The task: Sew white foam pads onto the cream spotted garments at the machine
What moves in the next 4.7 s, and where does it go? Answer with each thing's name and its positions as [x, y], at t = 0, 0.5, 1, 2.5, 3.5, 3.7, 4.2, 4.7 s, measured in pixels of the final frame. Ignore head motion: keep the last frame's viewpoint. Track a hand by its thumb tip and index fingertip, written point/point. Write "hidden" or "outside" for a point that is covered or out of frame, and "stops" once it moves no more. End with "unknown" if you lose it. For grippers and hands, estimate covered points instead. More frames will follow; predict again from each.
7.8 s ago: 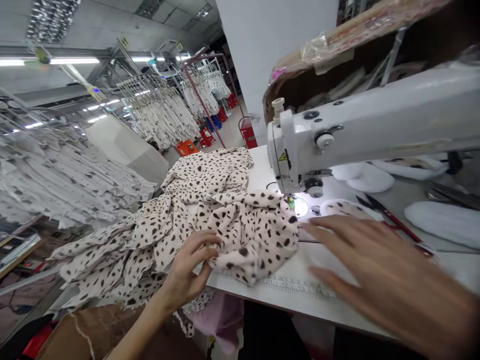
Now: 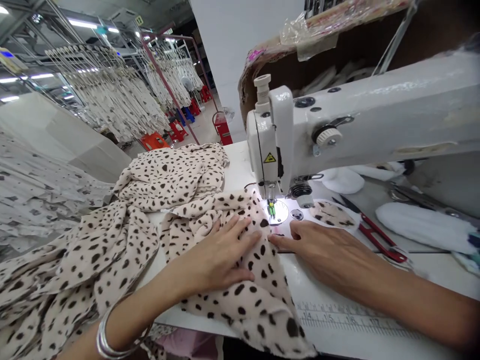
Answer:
cream spotted garment: [229, 260] [225, 244] [217, 236] [218, 234] [212, 236] stops
white-rimmed spotted pad: [331, 215] [338, 211] [303, 249] [259, 254] [260, 255] [258, 256] [258, 258] [259, 263]
left hand: [256, 276]/[263, 232] [249, 270]/[262, 224] [292, 258]/[289, 219] [257, 247]/[255, 245] [262, 235]/[256, 241] [261, 235]/[257, 239] [267, 239]/[264, 240] [265, 237]/[263, 248]
right hand: [303, 243]/[274, 241] [331, 207]/[337, 193] [304, 234]/[302, 230] unknown

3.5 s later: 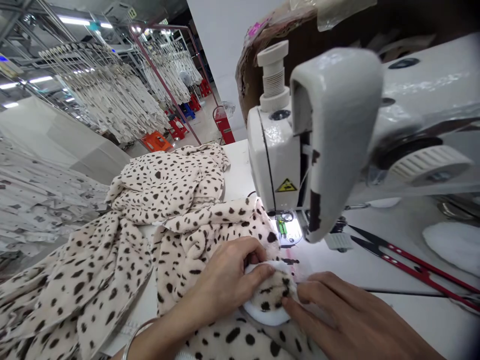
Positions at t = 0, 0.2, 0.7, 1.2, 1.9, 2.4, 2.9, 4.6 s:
cream spotted garment: [210, 265] [209, 266] [208, 265] [212, 267] [211, 268] [217, 283] [216, 287] [210, 271]
white-rimmed spotted pad: [270, 293] [268, 295] [268, 300] [269, 306] [269, 307] [287, 303] [289, 311] [285, 290]
left hand: [272, 264]/[265, 271] [271, 265]/[266, 269] [279, 273]/[275, 273] [276, 270]/[274, 284] [275, 269]/[274, 274] [267, 316]/[284, 289] [296, 334]/[291, 292] [271, 301]/[294, 286]
right hand: [315, 306]/[289, 303] [319, 316]/[285, 307] [318, 326]/[283, 320] [320, 333]/[286, 323] [312, 328]/[283, 321] [318, 321]/[286, 311] [295, 275]/[281, 280] unknown

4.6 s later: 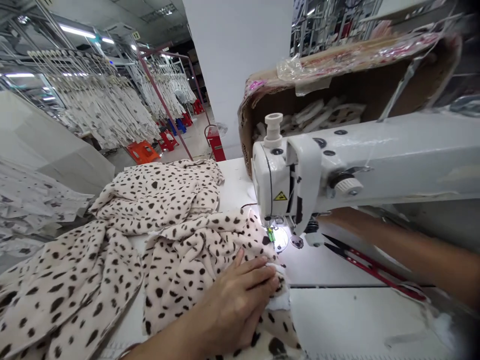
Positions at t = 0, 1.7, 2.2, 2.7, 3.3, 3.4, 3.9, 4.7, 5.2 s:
cream spotted garment: [210, 275] [216, 257] [216, 253] [216, 248] [216, 250] [217, 248] [220, 247] [221, 248] [215, 245]
white-rimmed spotted pad: [277, 288] [276, 259] [274, 255] [272, 252] [274, 252] [275, 251] [278, 253] [278, 253] [273, 246]
red thread snips: [371, 267] [313, 258] hidden hidden [300, 254] [302, 254] [305, 252] [299, 256] [304, 250]
left hand: [265, 300]/[284, 285] [268, 263]/[278, 251] [265, 257]/[274, 258] [265, 255]/[275, 254] [266, 257]/[277, 248] [266, 256]/[278, 247] [268, 254]/[281, 251] [268, 259]/[282, 254] [267, 249]/[274, 252]

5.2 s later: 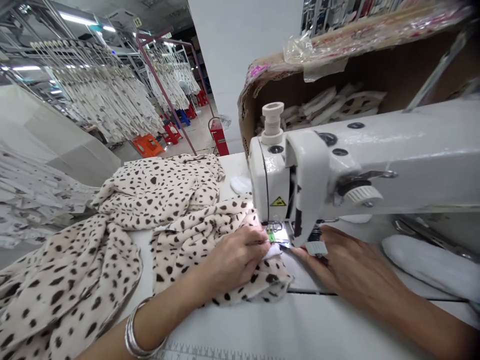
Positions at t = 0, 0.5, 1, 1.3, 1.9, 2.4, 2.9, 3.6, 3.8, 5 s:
cream spotted garment: [210, 245] [208, 245] [209, 243] [207, 242] [204, 240] [206, 236] [205, 234] [195, 274] [187, 284] [193, 316]
white-rimmed spotted pad: [270, 248] [261, 241] [254, 235] [251, 236] [251, 229] [247, 225] [248, 225] [232, 303] [232, 296] [221, 296]
red thread snips: [304, 252] [308, 252] [301, 255] [300, 251] [296, 248] [314, 237] [330, 227] [329, 233] [339, 252] [352, 260]
left hand: [263, 251]/[271, 254] [272, 264]/[277, 255] [268, 263]/[268, 263] [262, 284]/[274, 264] [249, 271]/[268, 262] [249, 255]/[267, 255] [250, 254]/[269, 254] [224, 330]/[233, 316] [223, 325]/[238, 300] [231, 310]/[225, 298]
right hand: [296, 247]/[318, 260] [309, 251]/[316, 260] [301, 257]/[300, 253] [309, 249]/[318, 263] [309, 244]/[314, 256] [318, 239]/[315, 231] [322, 238]/[307, 223] [327, 233]/[314, 225] [325, 248]/[320, 245] [246, 288]/[255, 301]

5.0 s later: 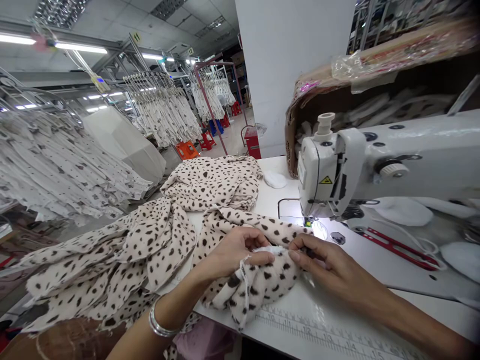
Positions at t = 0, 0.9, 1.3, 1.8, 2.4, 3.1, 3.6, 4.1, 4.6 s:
cream spotted garment: [247, 262] [253, 277] [259, 269] [255, 274] [247, 280] [247, 257] [236, 278] [249, 263] [279, 287]
white-rimmed spotted pad: [269, 253] [273, 260] [277, 248] [288, 256] [298, 296] [286, 251] [257, 248] [278, 256] [295, 288]
left hand: [279, 260]/[271, 256] [269, 280]/[273, 264] [254, 260]/[258, 255] [279, 248]/[271, 260] [291, 287]/[315, 234] [278, 220]/[265, 234] [253, 213]/[242, 225] [273, 225]/[263, 225] [257, 253]/[261, 281]
right hand: [291, 249]/[296, 265] [290, 262]/[281, 257] [289, 252]/[284, 251] [287, 257]/[286, 263] [306, 264]/[291, 272] [317, 249]/[298, 237] [342, 274]/[329, 278] [347, 287]/[316, 286] [331, 316]/[351, 301]

